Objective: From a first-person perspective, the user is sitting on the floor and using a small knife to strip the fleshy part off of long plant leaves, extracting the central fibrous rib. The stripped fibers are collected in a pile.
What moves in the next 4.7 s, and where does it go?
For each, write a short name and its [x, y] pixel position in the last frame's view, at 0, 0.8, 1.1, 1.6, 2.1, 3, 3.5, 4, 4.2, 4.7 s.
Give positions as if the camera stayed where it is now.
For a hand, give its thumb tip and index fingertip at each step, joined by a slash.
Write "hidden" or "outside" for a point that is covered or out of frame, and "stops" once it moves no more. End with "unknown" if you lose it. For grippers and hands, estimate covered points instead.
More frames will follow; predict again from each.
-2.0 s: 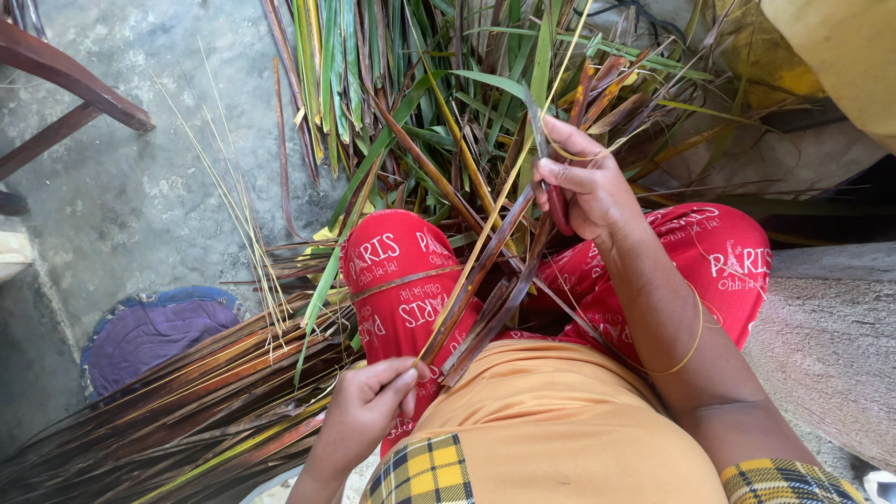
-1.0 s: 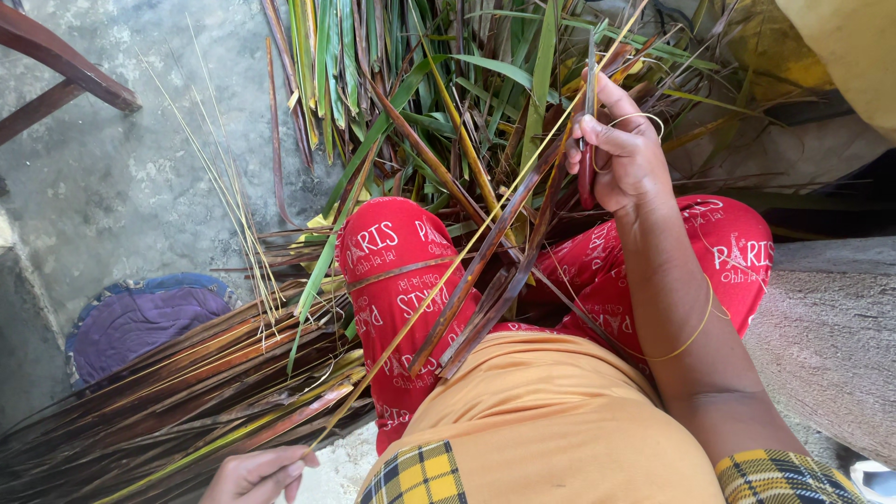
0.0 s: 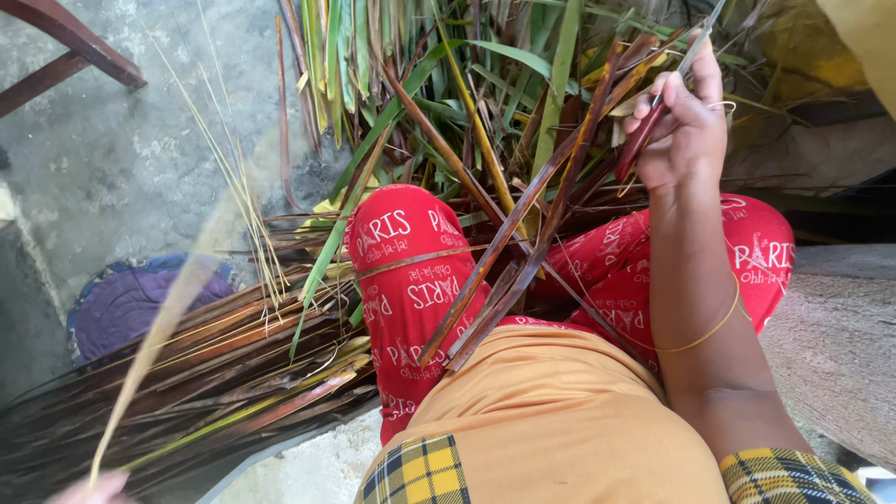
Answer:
small knife with red handle: [669, 92] [530, 164] [535, 162] [532, 167] [579, 132] [621, 125] [588, 145] [626, 122] [618, 124] [645, 104]
thin yellow leaf rib: [478, 200] [559, 81] [560, 79] [544, 91] [559, 146] [545, 176] [555, 156] [563, 177] [556, 183] [532, 211]
right hand: [661, 86]/[693, 37] [531, 184]/[528, 130] [533, 185]/[531, 131] [535, 177]/[534, 122] [573, 132]/[574, 81] [617, 132]/[617, 74] [590, 167]/[583, 93] [617, 136]/[620, 72] [614, 135]/[616, 72] [634, 117]/[646, 60]

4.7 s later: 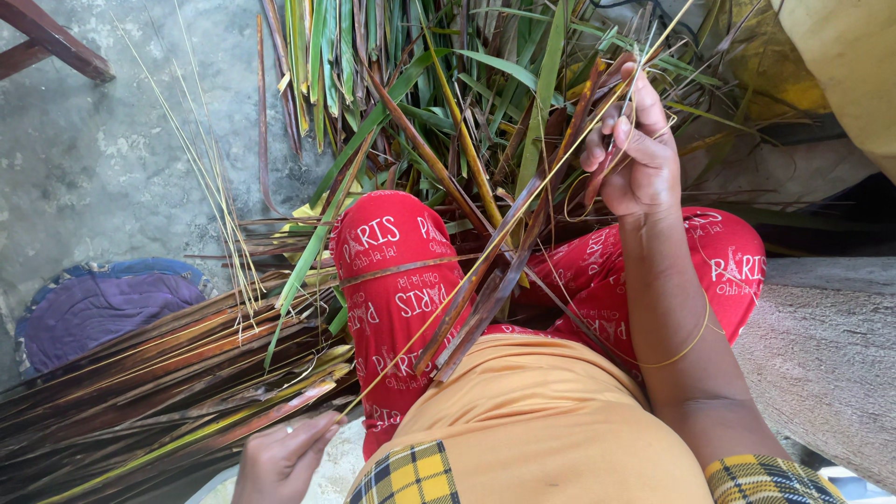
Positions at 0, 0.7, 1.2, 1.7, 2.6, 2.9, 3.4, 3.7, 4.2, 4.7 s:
small knife with red handle: [626, 115] [641, 115] [703, 120] [666, 135] [602, 160] [601, 156] [607, 155] [591, 147] [550, 136] [663, 146]
thin yellow leaf rib: [515, 217] [484, 245] [212, 323] [183, 206] [219, 153] [219, 153] [219, 153] [219, 153] hidden hidden
long green and yellow leaf: hidden hidden hidden hidden [299, 68] [299, 68] [291, 63] [274, 34] [304, 22] [510, 131]
left hand: [334, 438]/[339, 416] [269, 473]/[274, 446] [151, 501]/[162, 491] [202, 308]/[207, 290] [330, 175]/[323, 149] [330, 155]/[329, 142] [312, 144]/[296, 119] [287, 132]/[282, 119] [354, 124]/[351, 120] [608, 191]/[638, 174]
right hand: [615, 127]/[627, 72] [638, 111]/[656, 59] [711, 104]/[736, 68] unknown

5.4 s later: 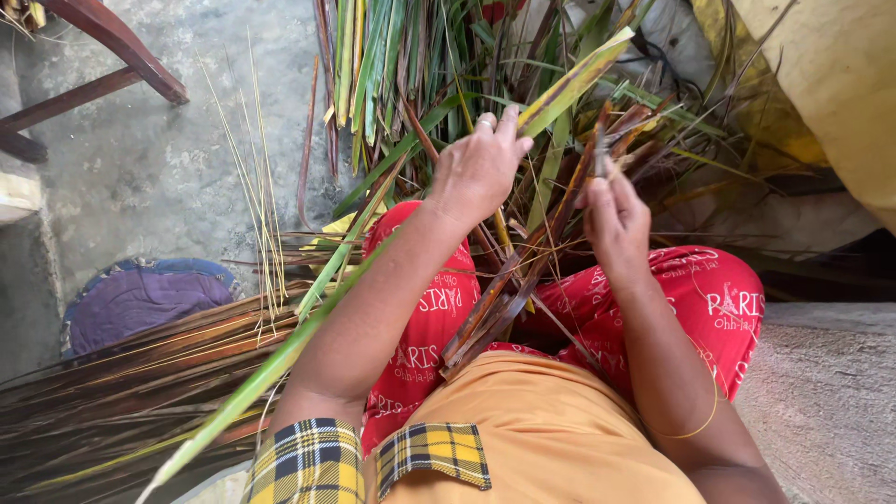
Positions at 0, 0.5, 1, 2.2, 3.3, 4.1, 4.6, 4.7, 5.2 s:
small knife with red handle: [598, 165] [585, 191] [574, 202] [534, 186] [548, 202] [600, 149] [522, 198] [525, 197] [587, 152]
long green and yellow leaf: [385, 252] [401, 253] [378, 289] [348, 322] [349, 329] [330, 333] [324, 323] [332, 328] [337, 323]
left hand: [528, 142]/[515, 105] [533, 186]/[536, 172] [539, 171]/[541, 175] [502, 209]/[497, 204] [522, 201]/[527, 187] [483, 204]/[481, 205] [492, 194]/[495, 176] [498, 196]/[499, 176] [479, 208]/[490, 180]
right hand: [602, 181]/[597, 157] [585, 190]/[575, 159] [573, 193]/[556, 177] [527, 206]/[534, 211] [550, 193]/[537, 171] [596, 164]/[593, 141] [525, 213]/[520, 192] [526, 212]/[522, 192] [586, 171]/[575, 161]

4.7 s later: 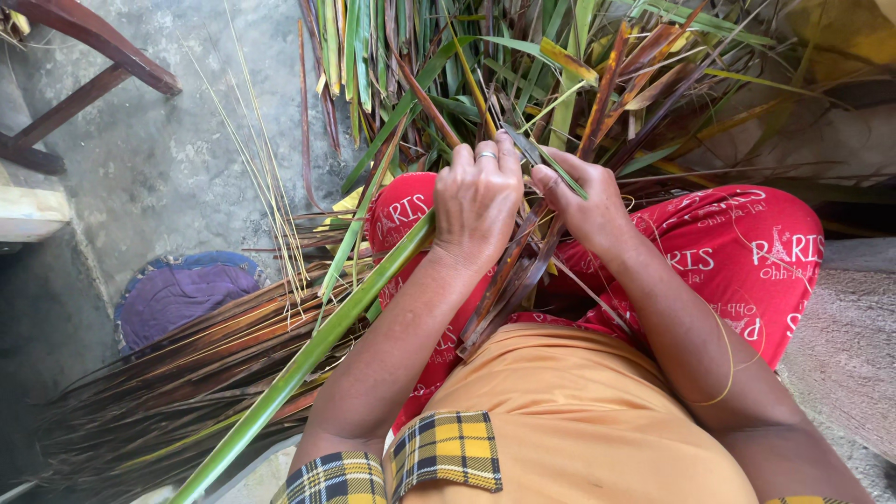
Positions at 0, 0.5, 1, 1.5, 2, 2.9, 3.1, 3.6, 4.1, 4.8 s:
small knife with red handle: [532, 155] [600, 92] [545, 136] [580, 95] [546, 138] [596, 95] [622, 104] [711, 85] [557, 141] [596, 106]
long green and yellow leaf: [343, 319] [346, 315] [356, 327] [348, 338] [356, 343] [272, 295] [446, 40] [692, 58] [585, 31] [583, 57]
left hand: [500, 159]/[499, 137] [481, 176]/[489, 142] [486, 187]/[498, 151] [473, 196]/[490, 160] [487, 210]/[507, 171] [464, 188]/[480, 157] [541, 192]/[547, 194] [559, 230]/[570, 208] [531, 153]/[546, 147] [504, 207]/[522, 198]
right hand: [534, 173]/[529, 150] [601, 116]/[587, 106] [545, 151]/[539, 140] [578, 125]/[572, 110] [543, 153]/[543, 134] [601, 115]/[585, 108] [610, 119]/[586, 90] [647, 108]/[653, 77] [555, 162]/[561, 118] [584, 129]/[589, 98]

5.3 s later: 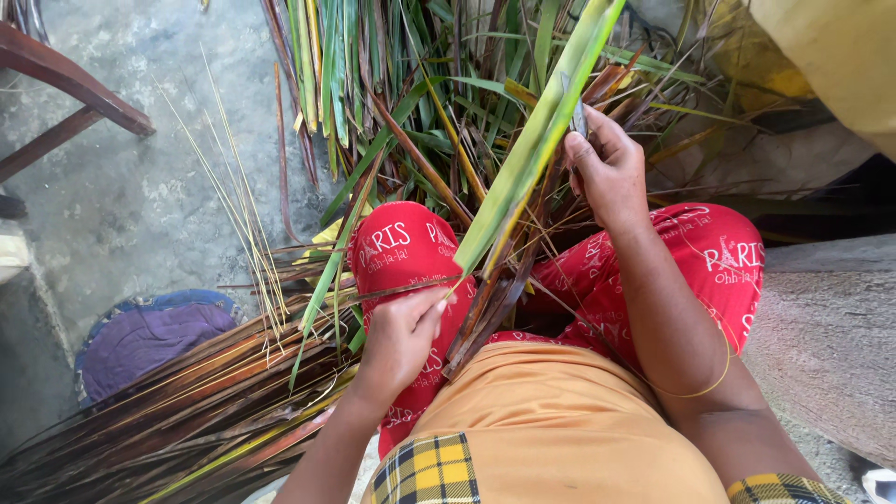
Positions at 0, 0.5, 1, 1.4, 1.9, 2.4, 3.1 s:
small knife with red handle: [580, 126] [626, 82] [631, 88] [668, 44] [578, 213] [496, 184] [540, 131]
long green and yellow leaf: [543, 126] [508, 165] [452, 193] [330, 158] [476, 76] [536, 71] [561, 110]
narrow green leaf strip: hidden hidden [484, 193] [490, 201] [496, 209] [496, 209] hidden
left hand: [441, 302]/[457, 290] [329, 364]/[345, 345] [199, 402]/[210, 384] [175, 380]/[182, 366] [441, 210]/[452, 207] [482, 203]/[491, 198] [467, 266]/[482, 265]
right hand: [572, 132]/[576, 103] [616, 79]/[612, 57] [623, 80]/[614, 77] [653, 90]/[657, 68] [593, 228]/[583, 200] [498, 207]/[502, 165] [540, 156]/[544, 164]

